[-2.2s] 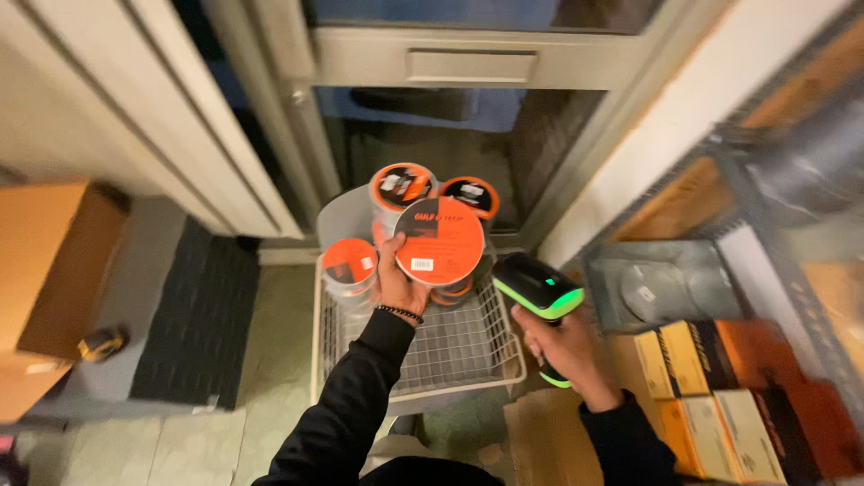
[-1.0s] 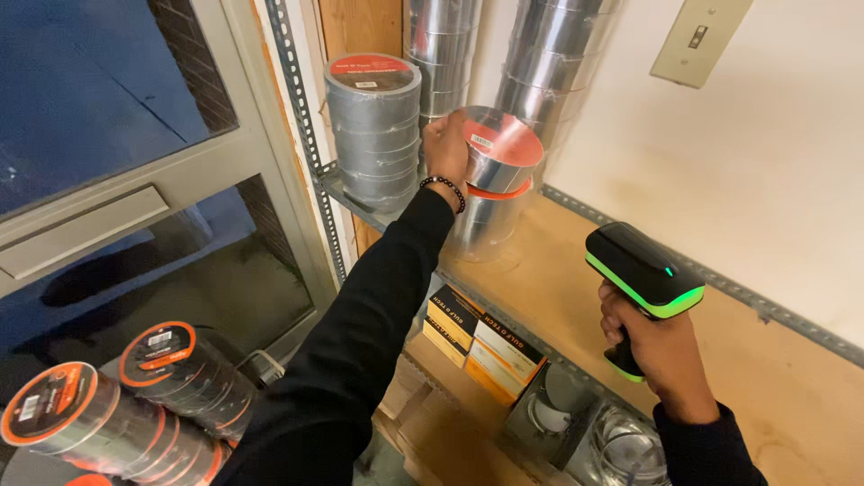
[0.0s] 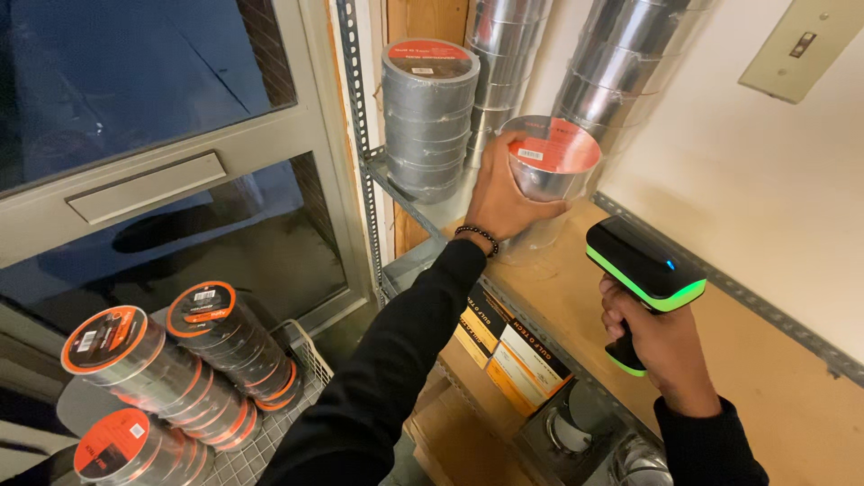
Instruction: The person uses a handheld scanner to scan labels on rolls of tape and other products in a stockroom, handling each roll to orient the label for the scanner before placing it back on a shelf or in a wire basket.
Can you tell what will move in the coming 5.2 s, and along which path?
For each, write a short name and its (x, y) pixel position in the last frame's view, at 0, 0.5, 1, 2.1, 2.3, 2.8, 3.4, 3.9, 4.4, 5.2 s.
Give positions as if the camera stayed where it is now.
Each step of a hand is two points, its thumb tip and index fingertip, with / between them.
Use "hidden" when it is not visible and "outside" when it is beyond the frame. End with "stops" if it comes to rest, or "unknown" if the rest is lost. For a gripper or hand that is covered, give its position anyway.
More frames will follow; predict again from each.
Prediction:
black and green barcode scanner: (644, 270) (643, 276) (518, 281) (179, 418) (184, 421) (149, 429) (126, 441) (112, 454) (104, 460) (84, 465)
foil tape roll with orange label: (116, 446) (116, 446) (116, 446) (116, 437) (130, 438) (131, 457) (130, 460) (119, 471) (90, 473) (76, 467)
left hand: (567, 206)/(524, 135) (560, 206)/(527, 138) (427, 233)/(430, 221) (158, 430)/(75, 439) (169, 429)/(92, 434) (147, 474)/(82, 474) (98, 469)/outside (101, 476)/outside outside outside/(60, 471)
right hand: (610, 295)/(606, 295) (607, 301)/(603, 297) (491, 310)/(490, 308) (173, 447)/(194, 451) (177, 449)/(195, 449) (142, 460)/(166, 461) (121, 470)/(147, 473) (106, 484)/(141, 481) outside/(128, 484) outside

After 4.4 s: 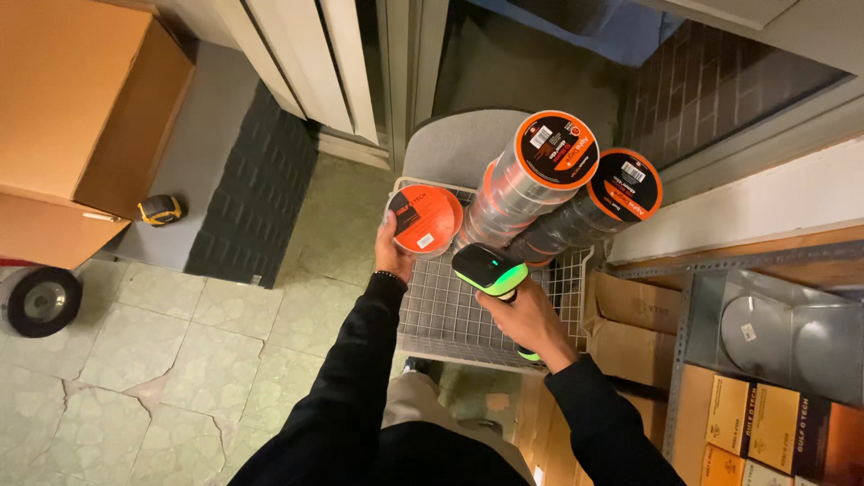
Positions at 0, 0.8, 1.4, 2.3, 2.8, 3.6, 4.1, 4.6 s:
black and green barcode scanner: (490, 273) (490, 275) (600, 330) outside outside outside outside outside
foil tape roll with orange label: (420, 221) (424, 215) (489, 263) outside hidden hidden hidden hidden
left hand: (393, 202)/(395, 208) (383, 198)/(410, 203) (453, 233)/(479, 237) outside unknown
right hand: (476, 292)/(493, 311) (470, 293)/(491, 312) (576, 348)/(586, 373) outside outside outside outside outside

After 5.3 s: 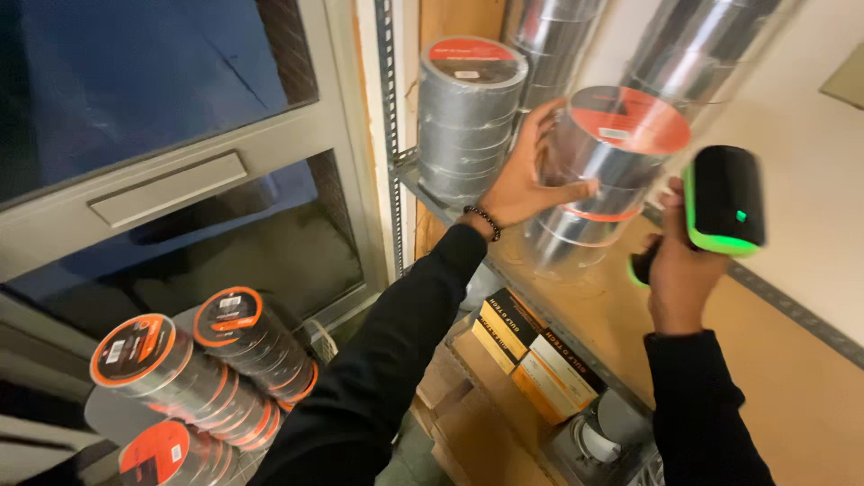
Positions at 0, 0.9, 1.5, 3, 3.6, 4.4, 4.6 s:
black and green barcode scanner: (721, 204) (277, 349) (188, 433) (117, 485) (125, 483) (126, 428) (153, 374)
foil tape roll with orange label: (158, 454) (158, 454) (153, 447) (100, 484) (103, 481) outside outside
left hand: (590, 188)/(563, 103) (32, 412)/(47, 412) (186, 443)/(149, 471) outside outside outside outside
right hand: (668, 197)/(673, 194) (265, 379)/(281, 393) (180, 462)/(200, 470) outside outside (112, 467)/(133, 473) (119, 423)/(140, 399)

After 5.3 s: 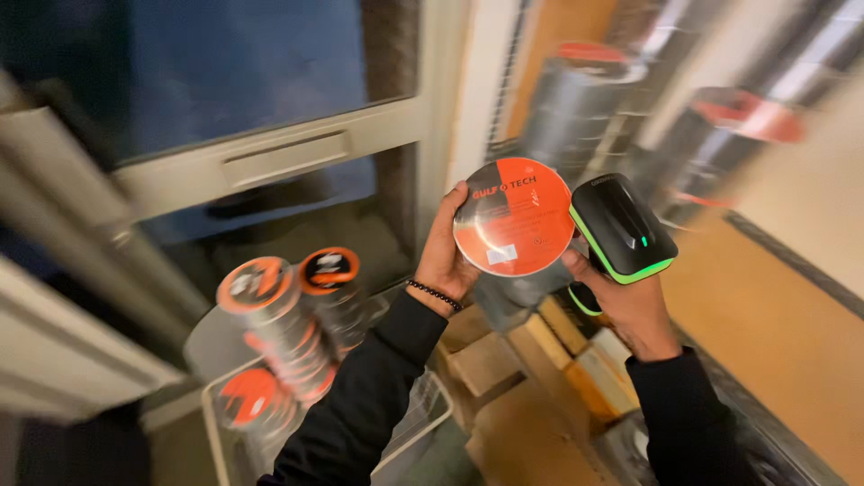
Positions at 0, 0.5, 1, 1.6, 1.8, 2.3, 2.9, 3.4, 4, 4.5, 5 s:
black and green barcode scanner: (621, 232) outside outside outside outside outside (529, 258) (362, 365) (325, 406) (324, 397) (302, 394)
foil tape roll with orange label: (513, 219) (747, 143) (800, 69) (764, 100) (762, 100) (764, 94) hidden hidden hidden hidden hidden
foil tape roll with orange label: (252, 401) (252, 401) (252, 401) (252, 401) (252, 401) (252, 401) (252, 401) (252, 401) (262, 404) (259, 399) (229, 408)
left hand: (462, 181)/(489, 188) (728, 117)/(684, 102) (781, 114)/(760, 31) (748, 146)/(737, 54) (745, 147)/(737, 56) (727, 139)/(697, 74) (443, 279)/(450, 273) (297, 393)/(300, 387) (257, 412)/(245, 438) (265, 401)/(255, 427) (211, 418)/(228, 427)
right hand: (557, 253)/(575, 237) (775, 192)/(819, 175) (826, 97)/(856, 98) (777, 136)/(833, 107) (775, 139)/(831, 106) (801, 147)/(832, 137) (500, 282)/(508, 286) (356, 392)/(365, 393) (316, 430)/(332, 436) (317, 423)/(330, 426) (300, 419)/(312, 423)

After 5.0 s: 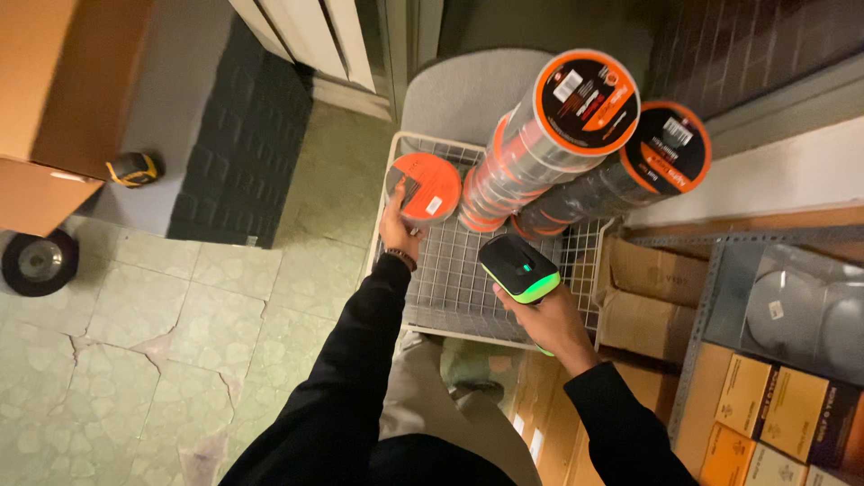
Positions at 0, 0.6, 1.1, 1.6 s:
black and green barcode scanner: (518, 270) (492, 255) (494, 254) (536, 262)
foil tape roll with orange label: (423, 189) (419, 183) (413, 184) (421, 172)
left hand: (405, 188)/(407, 199) (380, 166)/(403, 165) (373, 164)/(398, 167) (375, 148)/(412, 142)
right hand: (500, 295)/(508, 308) (473, 284)/(493, 282) (472, 283)/(490, 281) (511, 286)/(524, 272)

